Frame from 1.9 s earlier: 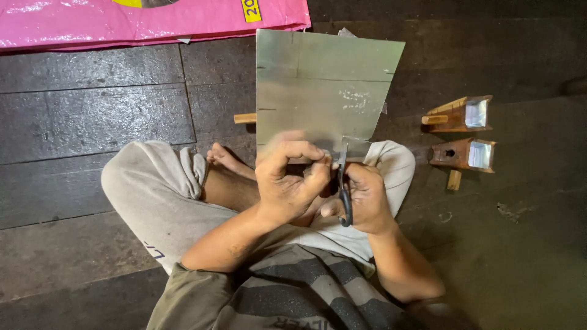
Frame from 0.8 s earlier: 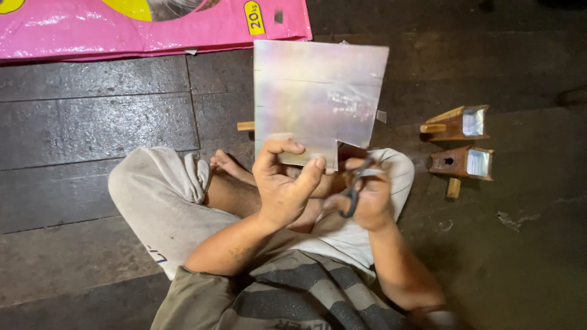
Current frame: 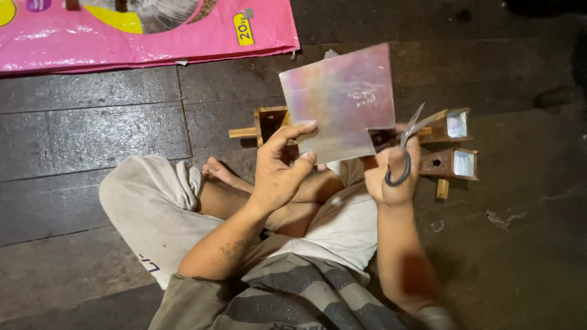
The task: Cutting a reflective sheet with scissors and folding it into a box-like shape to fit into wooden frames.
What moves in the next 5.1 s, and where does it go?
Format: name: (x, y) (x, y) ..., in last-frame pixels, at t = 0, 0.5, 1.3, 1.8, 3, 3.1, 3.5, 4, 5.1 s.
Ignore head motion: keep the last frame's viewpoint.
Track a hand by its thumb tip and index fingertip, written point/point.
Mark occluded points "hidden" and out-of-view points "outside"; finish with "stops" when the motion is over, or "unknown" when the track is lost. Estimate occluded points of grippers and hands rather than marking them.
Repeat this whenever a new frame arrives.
reflective metal sheet: (341, 103) (336, 105) (336, 104) (336, 105) (334, 102) (334, 102) (336, 107) (285, 96) (291, 101)
black-handled scissors: (404, 145) (335, 187) (333, 189) (336, 191) (332, 186) stops
left hand: (315, 155)/(314, 126) (316, 157)/(313, 128) (317, 160)/(314, 127) (316, 161)/(314, 127) (317, 165)/(313, 128) (318, 165)/(314, 128) (314, 158)/(309, 126) (304, 145)/(305, 134) (311, 153)/(308, 127)
right hand: (397, 149)/(394, 133) (313, 218)/(307, 175) (309, 204)/(310, 172) (313, 208)/(320, 182) (295, 215)/(309, 182) (294, 215)/(310, 183) (309, 217)/(317, 191) (303, 207)/(311, 179) (304, 205)/(315, 186)

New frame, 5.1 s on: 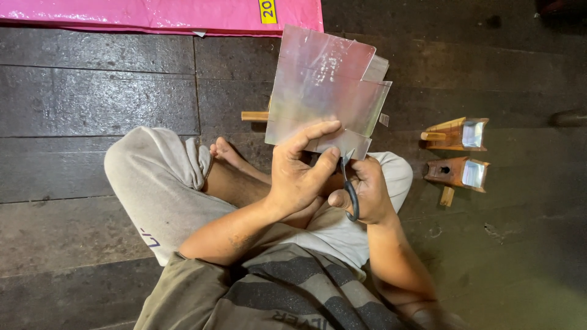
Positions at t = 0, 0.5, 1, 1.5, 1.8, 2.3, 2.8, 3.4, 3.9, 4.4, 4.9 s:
reflective metal sheet: (324, 90) (330, 92) (331, 92) (330, 93) (335, 92) (369, 107) (361, 96) (366, 99) stops
black-handled scissors: (347, 182) (347, 182) (346, 176) (347, 174) (362, 178) (437, 145) (350, 185) stops
left hand: (337, 147)/(339, 120) (344, 150)/(348, 122) (345, 153)/(347, 126) (342, 154)/(342, 126) (341, 149)/(327, 110) (330, 143)/(332, 117) (336, 144)/(336, 110) (343, 151)/(342, 119) (341, 151)/(341, 122) stops
right hand: (319, 199)/(331, 181) (322, 204)/(333, 179) (315, 200)/(325, 176) (319, 189)/(334, 175) (317, 194)/(338, 163) (398, 138)/(426, 133) (324, 213)/(326, 169) (327, 204)/(335, 177) (324, 199)/(336, 180) (323, 201)/(339, 181) (320, 202)/(331, 179)

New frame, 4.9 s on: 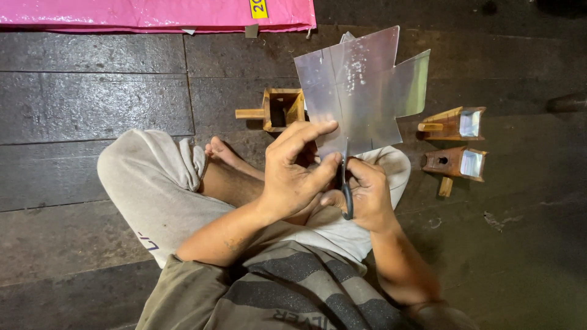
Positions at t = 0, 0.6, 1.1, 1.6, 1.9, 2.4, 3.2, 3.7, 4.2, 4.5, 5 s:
reflective metal sheet: (358, 91) (356, 93) (356, 93) (314, 84) (315, 91) (317, 94) (319, 95) (322, 95) (320, 91) stops
left hand: (339, 152)/(335, 122) (339, 156)/(333, 122) (339, 155)/(331, 124) (320, 133)/(318, 113) (325, 137)/(323, 113) (330, 140)/(327, 117) (332, 146)/(329, 120) (334, 148)/(331, 121) (331, 145)/(328, 118) (333, 148)/(329, 121) (319, 145)/(306, 111)
right hand: (316, 201)/(327, 176) (310, 201)/(325, 181) (317, 196)/(328, 177) (317, 215)/(325, 180) (307, 196)/(319, 165) (314, 195)/(318, 165) (324, 198)/(327, 171) (322, 205)/(331, 177) (315, 196)/(327, 171) (314, 197)/(326, 176) (309, 185)/(330, 161)

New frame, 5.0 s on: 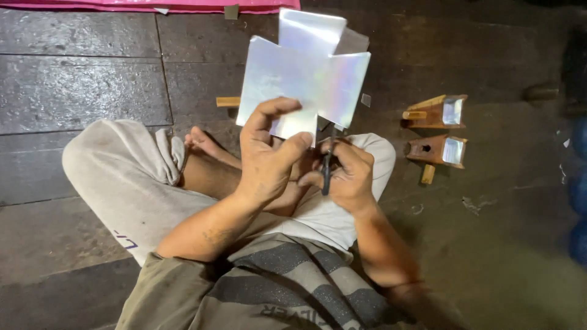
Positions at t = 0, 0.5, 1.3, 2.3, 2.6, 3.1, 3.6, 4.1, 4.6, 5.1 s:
reflective metal sheet: (303, 79) (344, 96) (343, 78) (343, 81) (343, 80) (348, 81) (348, 81) (345, 79) (347, 78) (343, 82)
black-handled scissors: (328, 163) (406, 141) (330, 176) (329, 171) (329, 170) (335, 170) (335, 169) (331, 165) (332, 166) (327, 171)
left hand: (307, 135)/(292, 99) (329, 143)/(310, 98) (311, 128)/(306, 108) (314, 140)/(317, 108) (314, 140)/(317, 110) (318, 143)/(322, 107) (318, 143)/(322, 107) (318, 141)/(321, 106) (319, 143)/(318, 108) (302, 124)/(307, 101)
right hand: (297, 177)/(317, 152) (363, 131)/(393, 124) (300, 196)/(307, 150) (295, 191)/(303, 159) (296, 188)/(304, 157) (307, 190)/(320, 164) (308, 192)/(319, 167) (300, 191)/(314, 165) (298, 192)/(314, 166) (300, 203)/(307, 164)

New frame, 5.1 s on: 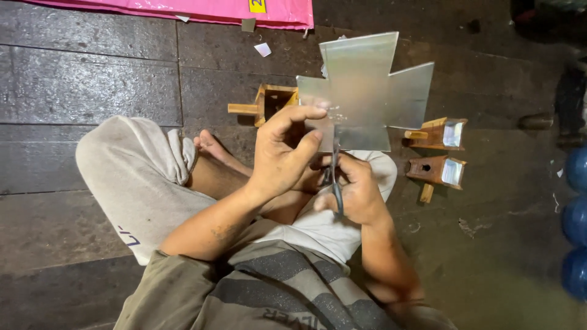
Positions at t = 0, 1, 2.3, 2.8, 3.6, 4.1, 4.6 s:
reflective metal sheet: (360, 93) (326, 82) (329, 84) (330, 82) (334, 85) (344, 99) (294, 63)
black-handled scissors: (336, 178) (336, 171) (337, 173) (335, 169) (343, 169) (393, 161) (344, 127)
left hand: (318, 130)/(326, 109) (331, 138)/(329, 123) (333, 145)/(333, 119) (334, 144)/(333, 116) (328, 142)/(310, 99) (329, 147)/(302, 86) (289, 117)/(228, 39)
right hand: (308, 207)/(317, 170) (312, 190)/(319, 163) (318, 198)/(327, 169) (307, 191)/(320, 163) (314, 179)/(331, 161) (343, 148)/(383, 141) (324, 134)/(335, 119)

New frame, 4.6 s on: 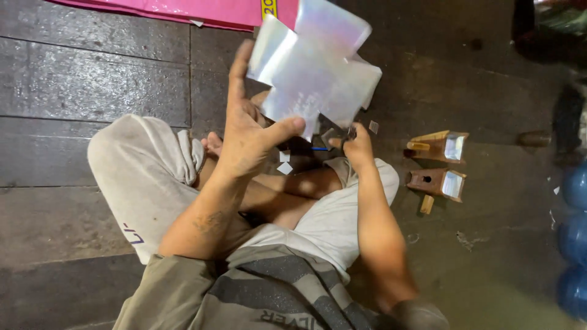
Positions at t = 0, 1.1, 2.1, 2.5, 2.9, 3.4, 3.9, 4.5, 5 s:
reflective metal sheet: (310, 69) (307, 83) (334, 113) (340, 131) (340, 141) (341, 149) stops
black-handled scissors: (349, 134) hidden hidden hidden (308, 98) stops
small dark wooden block: hidden hidden (339, 120) (338, 142) (339, 151) stops
left hand: (303, 120)/(247, 44) (283, 103)/(265, 71) (324, 131)/(310, 106) (323, 139)/(315, 117) (327, 149)/(319, 125) (328, 156)/(324, 129) (326, 156)/(323, 132) (326, 151)/(323, 129) (326, 156)/(322, 135)
right hand: (330, 140)/(340, 126) (332, 133)/(346, 122) (316, 132)/(355, 115) (355, 145)/(406, 92) (352, 149)/(389, 114) (353, 154)/(386, 123) (347, 158)/(382, 131) (348, 152)/(378, 129) (353, 152)/(381, 132)

